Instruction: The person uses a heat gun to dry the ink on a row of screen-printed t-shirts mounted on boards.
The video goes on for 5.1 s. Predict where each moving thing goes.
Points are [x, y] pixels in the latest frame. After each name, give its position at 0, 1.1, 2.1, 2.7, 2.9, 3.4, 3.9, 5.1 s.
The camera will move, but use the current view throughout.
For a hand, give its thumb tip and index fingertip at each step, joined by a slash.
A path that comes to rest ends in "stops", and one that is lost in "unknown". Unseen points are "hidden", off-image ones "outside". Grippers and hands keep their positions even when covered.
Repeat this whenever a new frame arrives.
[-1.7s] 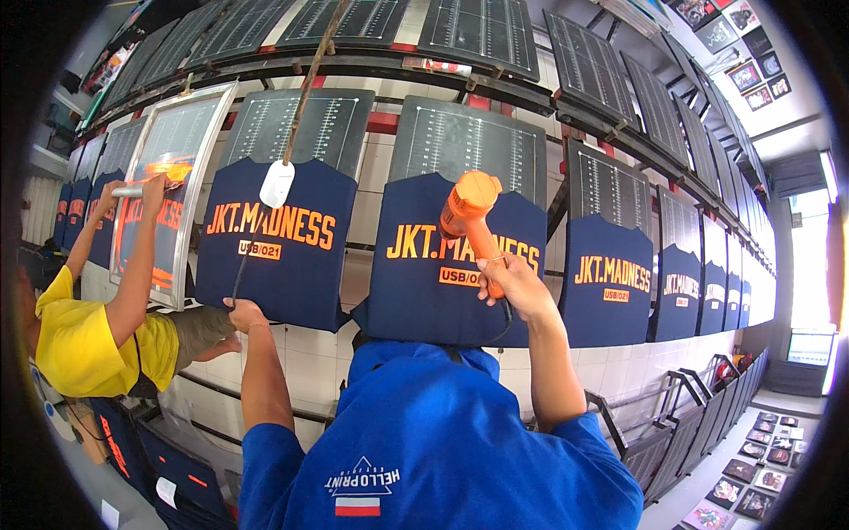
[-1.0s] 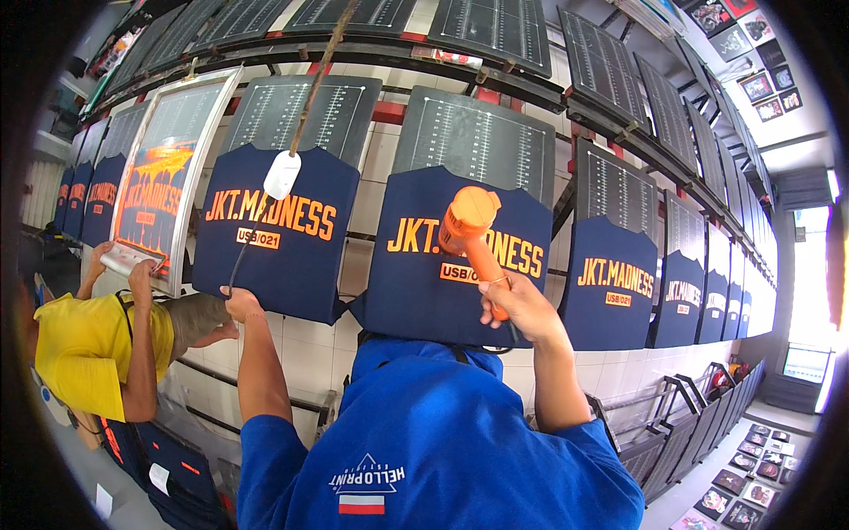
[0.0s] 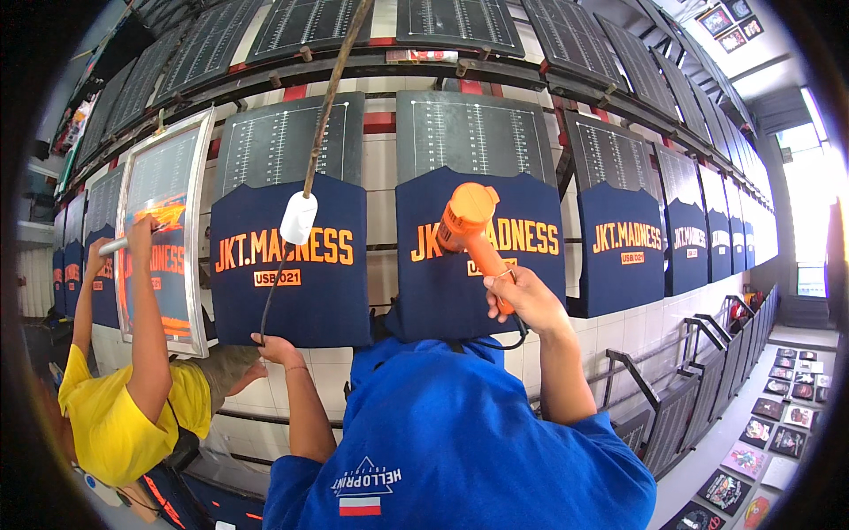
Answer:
orange heat gun: [474, 232] [465, 212] [457, 238] [471, 243] [449, 245] [433, 247] [441, 208] [497, 263]
power cord with white socket: [299, 219] [284, 227] [292, 189] [294, 193] [288, 187] [294, 192] [289, 191] [272, 191]
left hand: [252, 333]/[264, 336] [237, 340]/[245, 342] [237, 327]/[243, 347] stops
right hand: [485, 279]/[486, 285] [466, 256]/[468, 267] [471, 286]/[471, 286] [483, 291]/[482, 292] [464, 296]/[465, 297] [452, 294]/[456, 296] [453, 253]/[454, 258] [512, 308]/[511, 313]

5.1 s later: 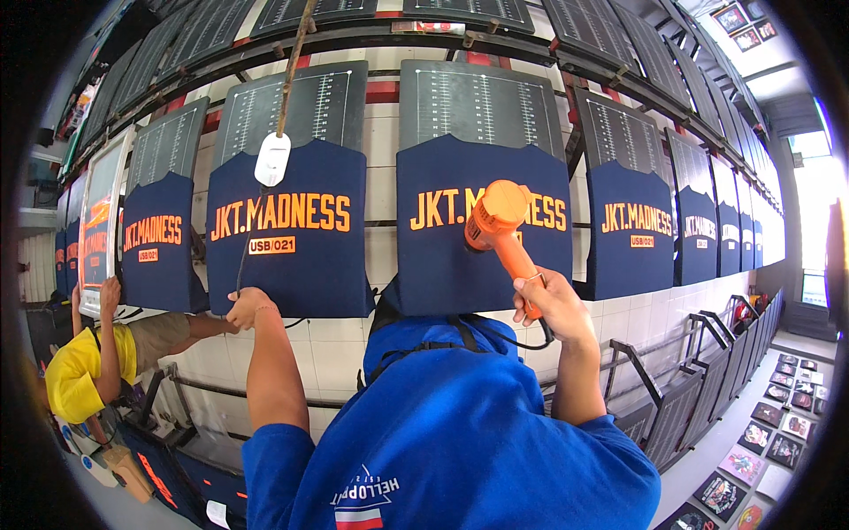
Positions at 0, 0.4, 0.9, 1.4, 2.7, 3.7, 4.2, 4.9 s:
orange heat gun: [500, 231] [510, 230] [528, 230] [547, 229] [384, 220] [332, 190] [321, 181] [326, 213]
power cord with white socket: [272, 160] [266, 160] [262, 163] [257, 166] [171, 246] [164, 223] [170, 227] [160, 233]
left hand: [231, 297]/[237, 318] [230, 297]/[237, 318] [230, 297]/[237, 318] [229, 297]/[235, 317] [169, 307]/[172, 314] [151, 301]/[160, 310] [154, 302]/[166, 309] [153, 306]/[167, 309]
right hand: [516, 279]/[514, 285] [518, 282]/[516, 285] [541, 277]/[536, 283] [551, 274]/[547, 280] [394, 267]/[384, 270] [322, 232]/[328, 246] [310, 227]/[317, 237] [312, 264]/[321, 273]

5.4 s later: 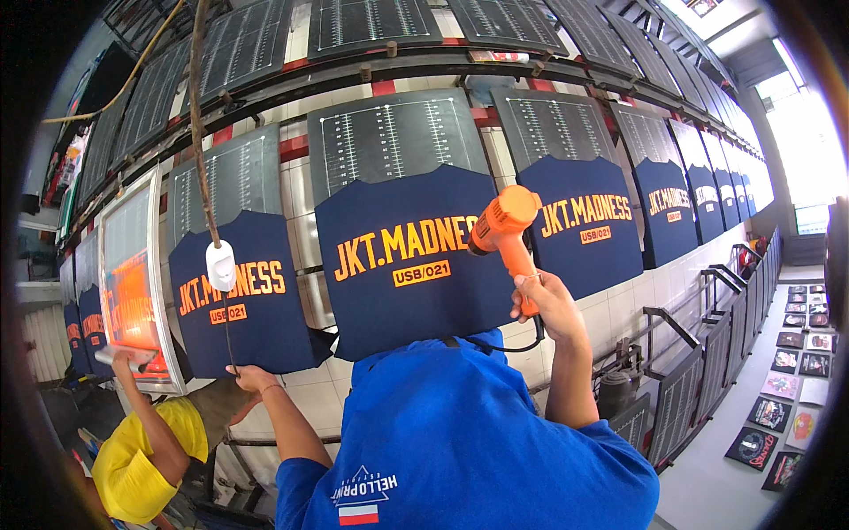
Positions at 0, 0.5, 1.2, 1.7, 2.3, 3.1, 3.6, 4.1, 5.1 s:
orange heat gun: [508, 232] [500, 209] [480, 201] [483, 223] [481, 235] [460, 202] [468, 234] [441, 214] [450, 238]
power cord with white socket: [220, 266] [228, 272] [235, 267] [237, 273] [230, 272] [235, 270] [227, 268] [243, 269] [250, 268]
right hand: [515, 276]/[512, 283] [503, 252]/[501, 258] [482, 248]/[482, 254] [495, 270]/[494, 274] [496, 284]/[493, 287] [468, 249]/[468, 253] [479, 286]/[480, 290] [452, 263]/[453, 268] [463, 286]/[461, 290]

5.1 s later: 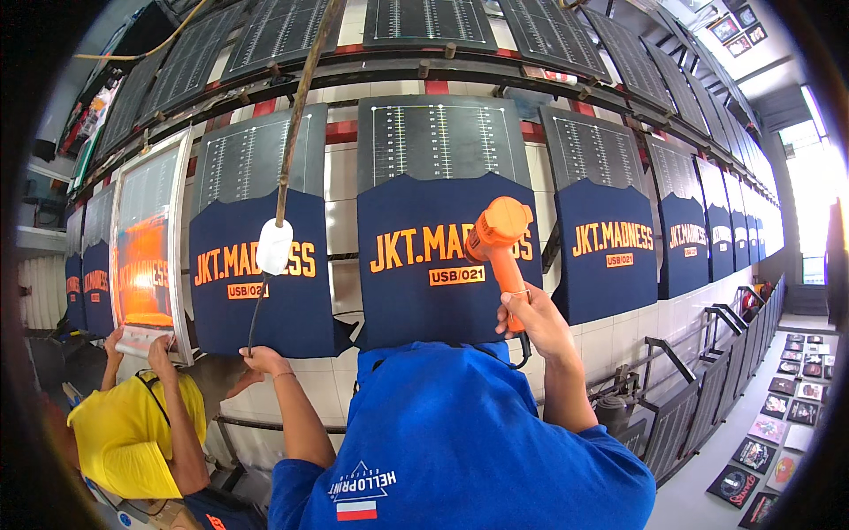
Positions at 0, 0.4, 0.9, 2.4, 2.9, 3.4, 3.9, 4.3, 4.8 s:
orange heat gun: [499, 244] [488, 211] [477, 224] [461, 232] [458, 231] [444, 220] [437, 250] [423, 242] [428, 218]
power cord with white socket: [273, 246] [273, 248] [276, 244] [280, 246] [286, 245] [287, 241] [289, 238] [294, 236] [299, 236]
right hand: [507, 292]/[502, 295] [494, 257]/[490, 266] [490, 272]/[486, 279] [479, 282]/[479, 285] [480, 280]/[479, 283] [461, 270]/[462, 273] [460, 301]/[461, 303] [446, 294]/[447, 295] [439, 269]/[441, 272]

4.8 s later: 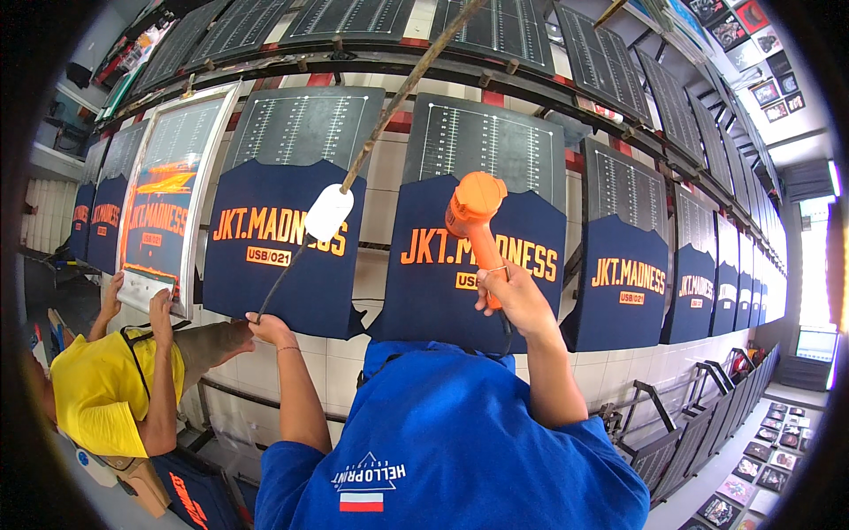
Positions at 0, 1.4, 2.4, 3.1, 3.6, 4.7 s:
orange heat gun: [475, 221] [453, 253] [424, 239] [417, 242] [490, 274] [506, 279]
power cord with white socket: [329, 213] [336, 207] [332, 197] [330, 201] [312, 198] [302, 190]
left hand: [245, 313]/[258, 313] [236, 302]/[223, 307] stops
right hand: [477, 272]/[476, 275] [452, 305]/[455, 311] [429, 291]/[434, 296] [426, 292]/[428, 299] [485, 326]/[483, 330] [497, 328]/[495, 331]

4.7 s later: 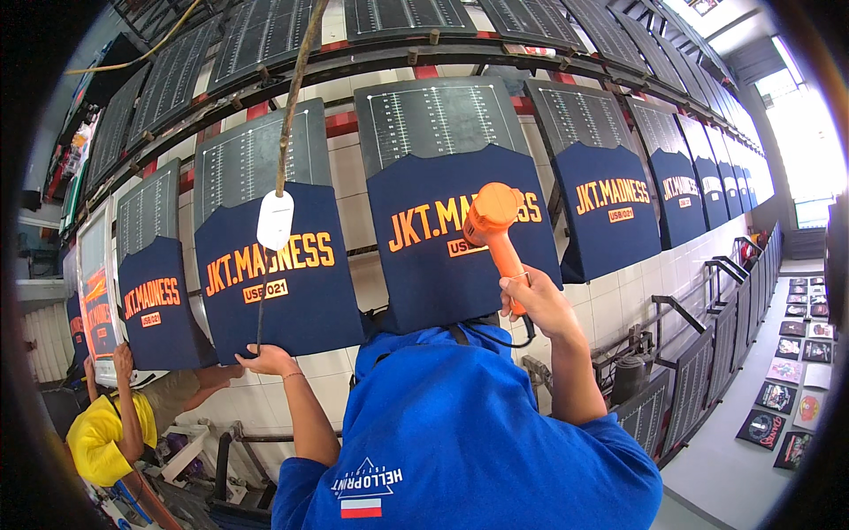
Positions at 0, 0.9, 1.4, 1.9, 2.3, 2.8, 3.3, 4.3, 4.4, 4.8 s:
orange heat gun: [494, 231] [512, 227] [529, 223] [538, 230] [394, 244] [301, 217] [308, 221] [314, 253] [311, 251] [287, 249]
power cord with white socket: [275, 220] [271, 225] [255, 226] [226, 252] [106, 287] [124, 326] [154, 287] [158, 272] [156, 271] [163, 278]
left hand: [246, 346]/[236, 356] [246, 348]/[236, 357] [244, 347]/[234, 356] [223, 358]/[220, 362] [145, 365]/[147, 364] [146, 369]/[148, 369] [161, 365]/[174, 368] stops
right hand: [501, 280]/[501, 284] [524, 273]/[522, 278] [537, 267]/[533, 273] [544, 275]/[539, 277] [402, 301]/[399, 295] [295, 266]/[304, 275] [304, 269]/[314, 279] [310, 305]/[321, 310] [308, 306]/[318, 309] [286, 303]/[297, 306]

